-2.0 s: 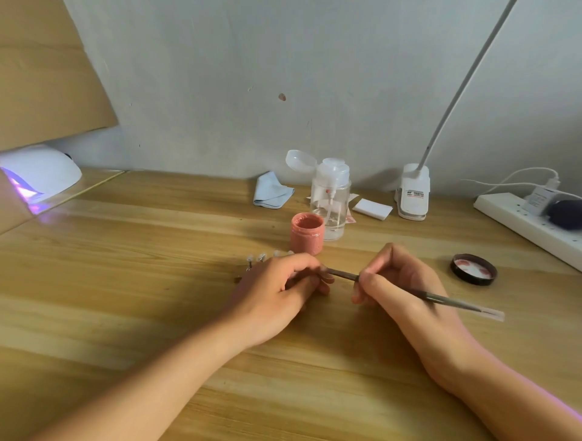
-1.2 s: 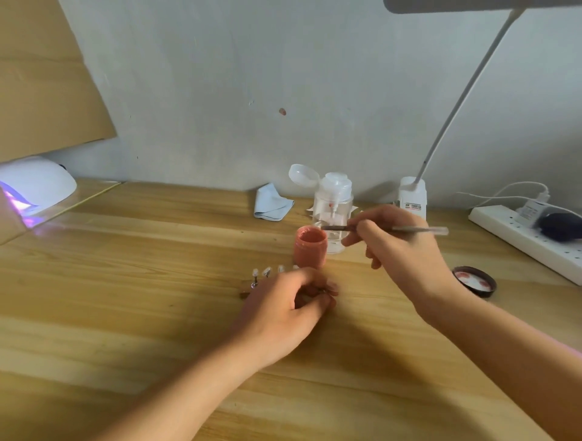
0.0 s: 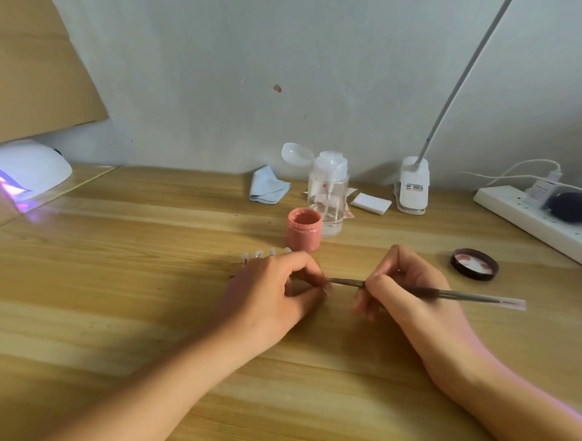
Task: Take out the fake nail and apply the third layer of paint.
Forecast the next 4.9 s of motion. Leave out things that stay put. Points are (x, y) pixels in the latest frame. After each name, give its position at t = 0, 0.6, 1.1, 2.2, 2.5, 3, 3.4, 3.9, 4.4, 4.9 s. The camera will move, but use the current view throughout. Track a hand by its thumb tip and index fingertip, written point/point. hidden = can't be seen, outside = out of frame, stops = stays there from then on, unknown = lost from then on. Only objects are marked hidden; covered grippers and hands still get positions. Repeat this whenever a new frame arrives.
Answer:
thin nail art brush: (426, 293) (434, 293) (360, 189) (407, 290) (409, 292) (408, 249) (335, 193) (404, 255) (414, 292) (426, 295)
pink-painted fake nail on metal stand: (327, 286) (326, 285) (323, 283) (316, 276) (317, 278) (319, 275) (323, 274) (325, 273) stops
left hand: (327, 294)/(327, 288) (327, 294)/(328, 287) (326, 291)/(329, 286) (315, 284)/(313, 282) (317, 283)/(314, 282) (318, 286)/(323, 280) (321, 282)/(331, 283) (322, 278)/(332, 267) (323, 282)/(331, 274) (325, 282)/(333, 273)
right hand: (365, 283)/(374, 289) (368, 282)/(376, 288) (341, 190)/(341, 193) (357, 283)/(369, 287) (357, 283)/(368, 287) (375, 241)/(353, 230) (318, 200)/(320, 210) (375, 247)/(363, 244) (363, 276)/(367, 286) (368, 278)/(373, 283)

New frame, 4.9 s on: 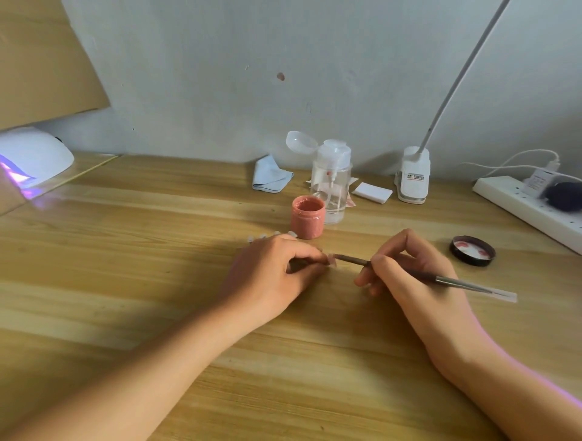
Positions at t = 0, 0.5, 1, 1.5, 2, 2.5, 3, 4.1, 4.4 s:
thin nail art brush: (425, 276) (408, 288) (375, 178) (390, 187) (417, 282) (421, 286) (421, 286) (424, 278) (448, 274)
left hand: (328, 266)/(336, 257) (326, 266)/(334, 262) (327, 265)/(334, 259) (325, 266)/(334, 257) (328, 267)/(334, 263) (329, 266)/(336, 262) (329, 269)/(337, 263) (329, 272)/(332, 271) (329, 270)/(333, 268)
right hand: (370, 261)/(374, 265) (355, 275)/(355, 263) (348, 180)/(344, 179) (366, 182)/(361, 187) (362, 266)/(371, 270) (363, 270)/(371, 273) (366, 274)/(369, 275) (366, 266)/(378, 276) (389, 245)/(400, 243)

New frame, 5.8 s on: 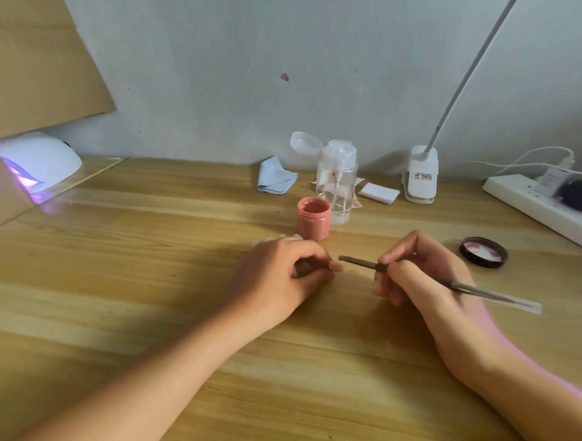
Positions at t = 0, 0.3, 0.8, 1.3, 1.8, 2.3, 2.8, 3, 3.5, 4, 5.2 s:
thin nail art brush: (439, 283) (431, 286) (441, 287) (443, 287) (434, 280) (437, 275) (438, 275) (439, 274) (442, 270) (434, 274) (436, 272)
right hand: (388, 270)/(381, 269) (382, 278)/(374, 278) (388, 275)/(381, 277) (391, 275)/(386, 277) (385, 263)/(378, 256) (373, 270)/(382, 270) (377, 271)/(382, 270) (382, 269)/(383, 269) (384, 262)/(387, 268) (377, 269)/(377, 268) (379, 261)/(383, 267)

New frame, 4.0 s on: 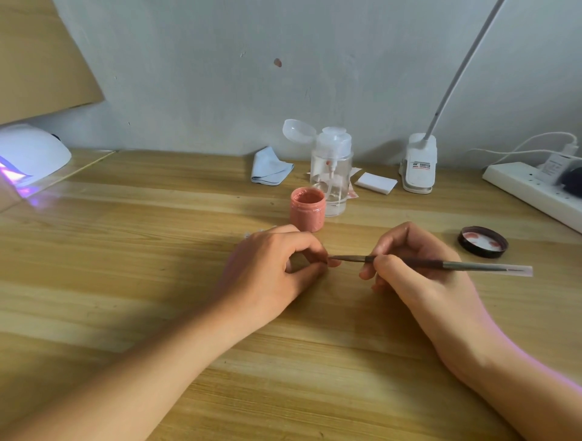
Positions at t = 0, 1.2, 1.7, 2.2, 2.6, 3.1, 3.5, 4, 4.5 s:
thin nail art brush: (430, 264) (432, 262) (434, 261) (438, 267) (442, 268) (437, 266) (438, 263) (446, 264) (471, 272)
left hand: (327, 270)/(329, 264) (330, 268)/(327, 263) (327, 268)/(326, 264) (327, 264)/(330, 256) (328, 263)/(331, 257) (328, 264)/(329, 262) (329, 266)/(330, 261) (332, 267)/(330, 265) (347, 265)/(337, 263)
right hand: (371, 260)/(371, 258) (374, 252)/(377, 258) (376, 253)/(381, 258) (380, 265)/(378, 263) (381, 264)/(378, 260) (369, 259)/(380, 262) (375, 252)/(383, 260) (376, 253)/(382, 252) (403, 258)/(402, 260)

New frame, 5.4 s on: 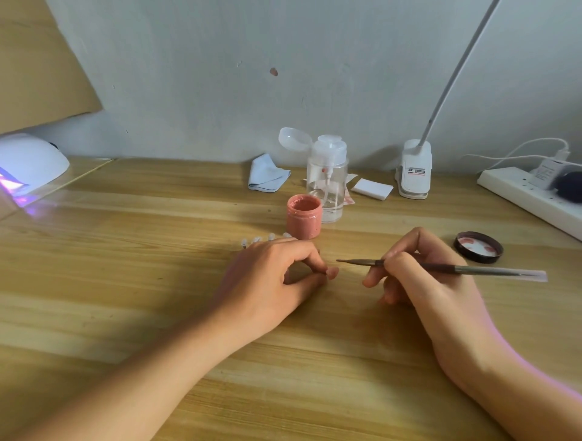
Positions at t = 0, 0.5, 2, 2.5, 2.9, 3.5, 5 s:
thin nail art brush: (441, 268) (439, 268) (438, 278) (427, 278) (405, 286) (412, 291) (388, 285)
pink-painted fake nail on metal stand: (332, 272) (330, 270) (327, 264) (328, 265) (340, 261) (352, 257) (373, 269)
wooden nail holder strip with nail stands: (258, 248) (258, 248) (258, 248) (258, 248) (258, 248) (258, 248) (335, 271)
left hand: (332, 278)/(321, 275) (333, 277)/(320, 278) (326, 271)/(332, 261) (326, 271)/(329, 272) (323, 267)/(342, 263) (334, 263)/(334, 266) (318, 283)/(321, 256)
right hand: (376, 260)/(386, 268) (384, 266)/(384, 271) (379, 272)/(376, 265) (379, 272)/(376, 263) (351, 274)/(353, 264) (349, 275)/(346, 271) (351, 284)/(355, 258)

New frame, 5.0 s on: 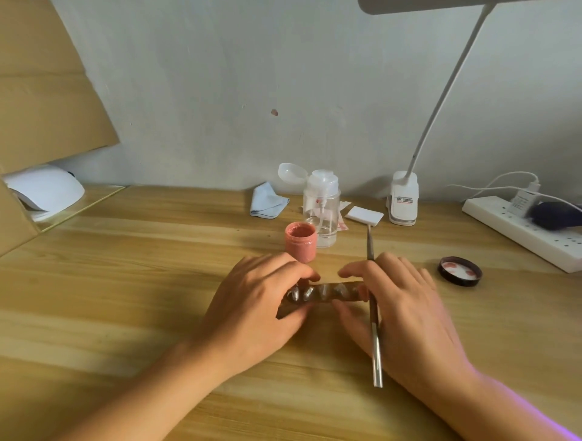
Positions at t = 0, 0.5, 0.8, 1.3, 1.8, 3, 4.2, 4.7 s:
thin nail art brush: (374, 306) (367, 330) (370, 327) (384, 317) (340, 235) (363, 240) (392, 285) (392, 286)
pink-painted fake nail on metal stand: (362, 292) (280, 264) (267, 255) stops
clear fake nail on metal stand: hidden (333, 305) (335, 303) (308, 282) (304, 277) (309, 280) stops
wooden nail holder strip with nail stands: (323, 293) (249, 277) (226, 270) stops
left hand: (312, 304)/(315, 279) (244, 279)/(240, 249) (263, 272)/(264, 247) (310, 290)/(311, 288) (308, 285)/(309, 287) (311, 286)/(312, 285) (311, 290)/(314, 289) (313, 293)/(311, 290)
right hand: (341, 305)/(344, 281) (329, 307)/(333, 301) (324, 309)/(335, 302) (352, 284)/(340, 247) (327, 235)/(315, 231) (344, 234)/(328, 230) (337, 280)/(341, 286) (336, 277)/(341, 282)

